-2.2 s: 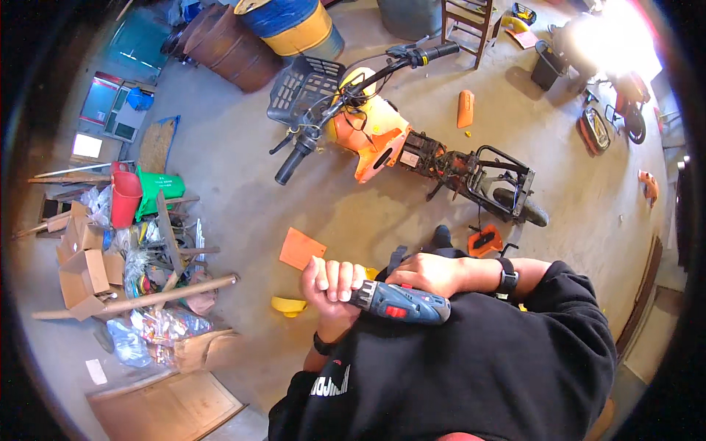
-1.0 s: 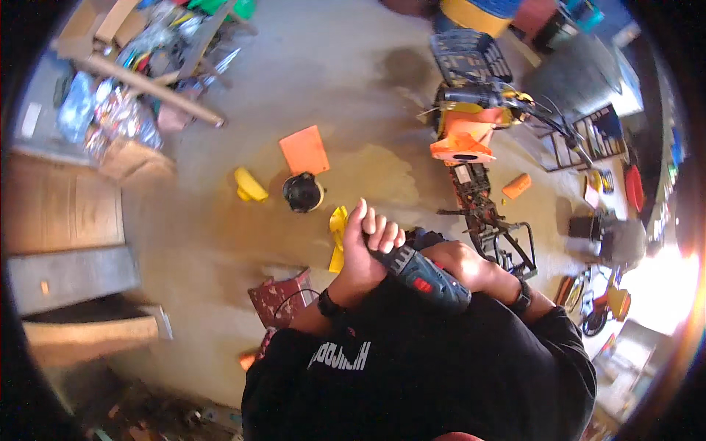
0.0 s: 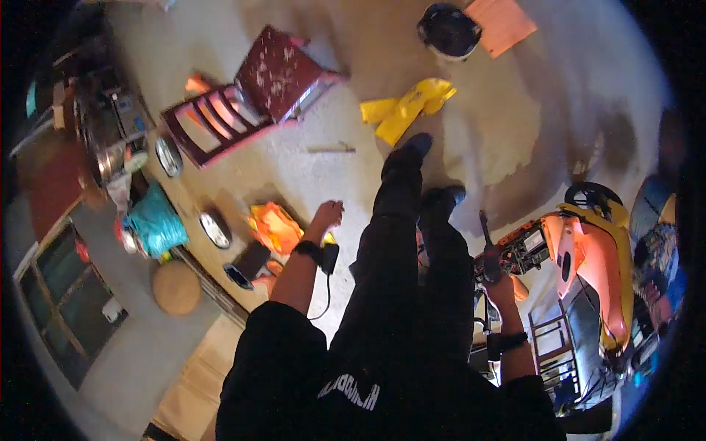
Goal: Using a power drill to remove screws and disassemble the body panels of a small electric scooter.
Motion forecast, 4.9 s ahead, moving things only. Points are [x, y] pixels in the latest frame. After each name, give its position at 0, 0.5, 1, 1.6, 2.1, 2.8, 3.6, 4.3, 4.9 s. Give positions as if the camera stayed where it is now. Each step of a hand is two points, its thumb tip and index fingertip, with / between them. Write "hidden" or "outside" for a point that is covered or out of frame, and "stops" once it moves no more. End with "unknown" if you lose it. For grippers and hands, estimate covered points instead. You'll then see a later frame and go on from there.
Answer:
blue cordless power drill: [491, 266] [497, 285] [486, 290] [473, 296] [427, 321] outside outside outside outside
left hand: [343, 203]/[341, 210] [349, 155]/[351, 157] [351, 146]/[343, 149] [368, 160]/[369, 166] [379, 221]/[390, 238] outside outside unknown
right hand: [482, 280]/[489, 266] [484, 300]/[492, 289] [466, 326]/[475, 317] [462, 305]/[472, 294] [401, 328]/[413, 313] outside outside outside outside

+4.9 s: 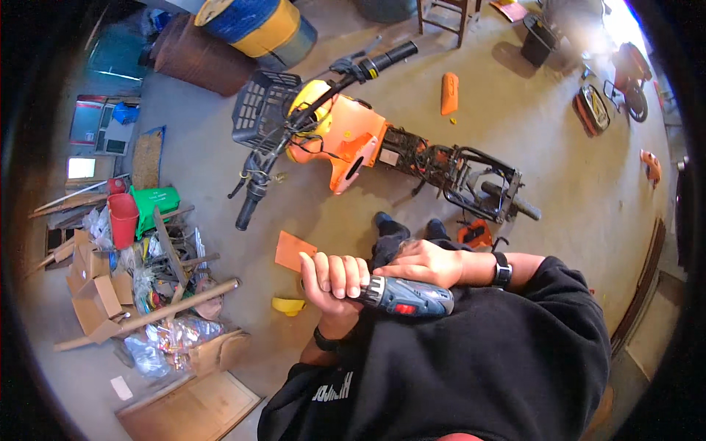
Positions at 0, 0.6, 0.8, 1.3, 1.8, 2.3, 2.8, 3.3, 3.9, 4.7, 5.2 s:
blue cordless power drill: [410, 298] [409, 226] [432, 214] [417, 153] [404, 141] [411, 151] [396, 140] [374, 141] [367, 140] stops
scooter's black handlebar: [303, 115] [303, 115] [314, 121] [307, 120] [300, 130] [305, 118] [303, 120] [308, 115] stops
left hand: [301, 252]/[324, 285] [249, 198]/[250, 201] [250, 190]/[257, 200] [268, 193]/[275, 205] [263, 210]/[272, 218] [270, 224]/[281, 229] [271, 221]/[268, 229] [350, 145]/[360, 136] [351, 126]/[344, 125] [349, 128]/[339, 133] [348, 128]/[344, 134]
right hand: [403, 287]/[382, 270] [422, 246]/[403, 207] [444, 238]/[426, 196] [439, 175]/[422, 139] [420, 132]/[399, 134] [425, 154]/[404, 152] [408, 147]/[385, 125] [387, 144]/[364, 123] [380, 139]/[357, 126] [374, 147]/[357, 129] [371, 149]/[356, 132]

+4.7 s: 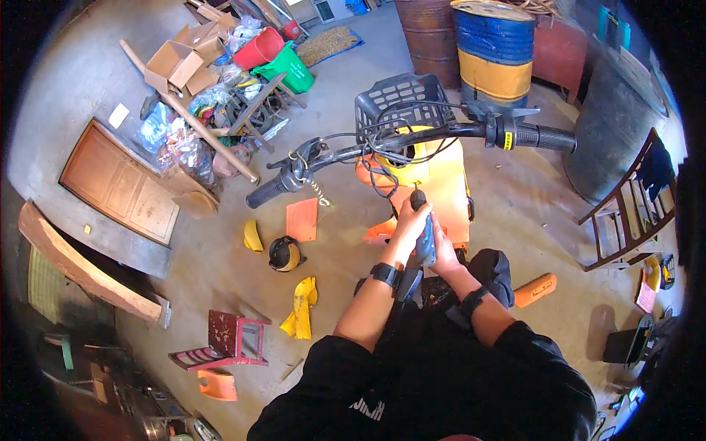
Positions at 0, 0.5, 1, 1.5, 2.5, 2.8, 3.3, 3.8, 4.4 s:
left hand: [429, 203]/[420, 196] [429, 202]/[422, 202] [394, 279]/[400, 283] [393, 280]/[397, 279] [390, 280]/[395, 279] [391, 282]/[396, 281] [389, 280]/[394, 279] [397, 245]/[416, 238] [394, 233]/[415, 235]
right hand: [424, 242]/[433, 212] [419, 241]/[430, 214] [423, 243]/[434, 211] [421, 246]/[434, 213] [419, 242]/[438, 215] [423, 245]/[437, 216] [419, 244]/[438, 216] [409, 248]/[431, 215] [413, 249]/[430, 212]

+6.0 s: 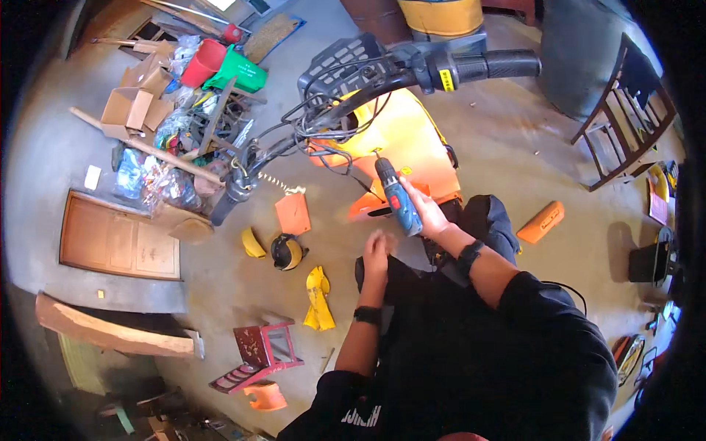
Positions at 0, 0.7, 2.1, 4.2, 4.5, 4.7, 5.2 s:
blue cordless power drill: [398, 200] [400, 200] [417, 254] [431, 261] [414, 243] [418, 227] [409, 242]
orange side panel with black oval: [371, 206] [371, 206] [371, 206] [371, 206] [371, 206] [371, 206] [390, 195]
left hand: [383, 237]/[386, 233] [378, 152]/[385, 153] [336, 287]/[338, 285] [411, 363]/[411, 368] [318, 307]/[323, 306] [322, 229]/[321, 223] [355, 167]/[355, 163]
right hand: [407, 212]/[405, 179] [409, 216]/[406, 180] [431, 259]/[406, 235] [448, 258]/[425, 243] [426, 252]/[410, 228] [422, 243]/[412, 213] [423, 251]/[405, 227]

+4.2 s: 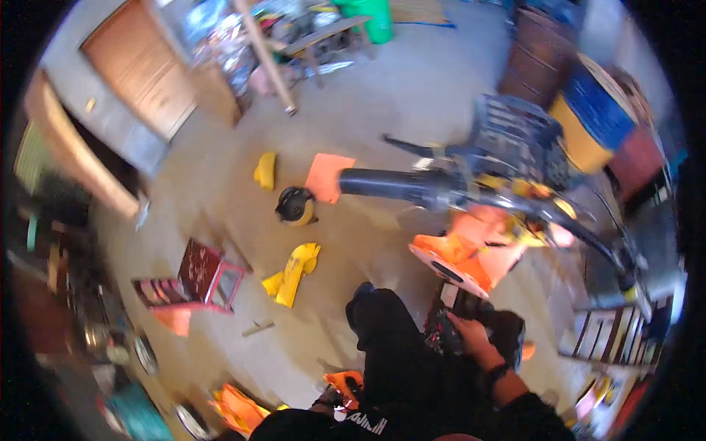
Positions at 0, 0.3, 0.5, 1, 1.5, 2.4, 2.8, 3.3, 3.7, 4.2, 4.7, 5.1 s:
blue cordless power drill: [443, 332] [448, 311] [464, 304] [448, 310] [459, 299] [459, 298] [458, 300] [460, 299] stops
small yellow plastic cover: [523, 236] [523, 236] [523, 236] [523, 236] [523, 236] [523, 236] [523, 236] [523, 236] [523, 236] [521, 236] [526, 249] [511, 281]
orange side panel with black oval: [449, 265] [449, 265] [449, 265] [454, 251] [411, 233] [430, 237] [423, 228] [431, 248] [428, 260] [443, 254] stops
left hand: [346, 390]/[343, 393] [308, 297]/[311, 297] [396, 251]/[397, 242] [471, 223]/[468, 216] [452, 207]/[445, 183] [451, 204]/[449, 180] [449, 213]/[450, 194] [454, 222]/[450, 196] [461, 232]/[451, 205] [521, 219]/[519, 220] [525, 235]/[528, 233] [502, 279]/[511, 262]
right hand: [458, 338]/[451, 315] [451, 325]/[455, 297] [456, 319]/[468, 289] [451, 325]/[454, 296] [457, 315]/[467, 285] [454, 314]/[465, 288] [454, 316]/[463, 288] [455, 315]/[466, 287] stops

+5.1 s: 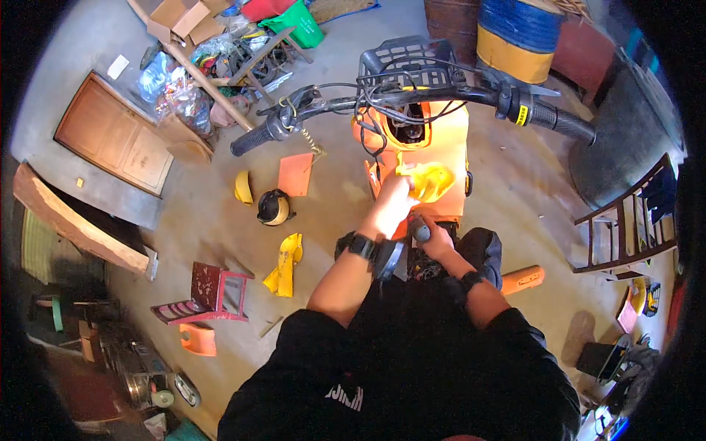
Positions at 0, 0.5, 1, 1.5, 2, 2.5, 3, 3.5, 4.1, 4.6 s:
blue cordless power drill: [419, 229] [420, 229] [423, 224] [425, 224] [422, 226] [422, 226] [422, 226] [428, 223] [434, 221] [448, 220]
small yellow plastic cover: [428, 182] [382, 220] [385, 247] [388, 243] [386, 241] [386, 243] [375, 246] [356, 250] [299, 240] [299, 282]
left hand: [413, 181]/[422, 165] [364, 212]/[372, 205] [373, 248]/[378, 240] [378, 255]/[377, 238] [379, 254]/[377, 235] [380, 254]/[381, 242] [366, 264]/[368, 246] [348, 255]/[352, 237] [286, 244]/[287, 230] [293, 284]/[298, 279]
right hand: [418, 243]/[422, 213] [418, 243]/[424, 216] [421, 239]/[426, 211] [424, 239]/[428, 210] [420, 240]/[424, 213] [420, 240]/[424, 211] [419, 240]/[427, 212] [425, 238]/[432, 209] [431, 233]/[434, 210] [442, 229]/[441, 222]

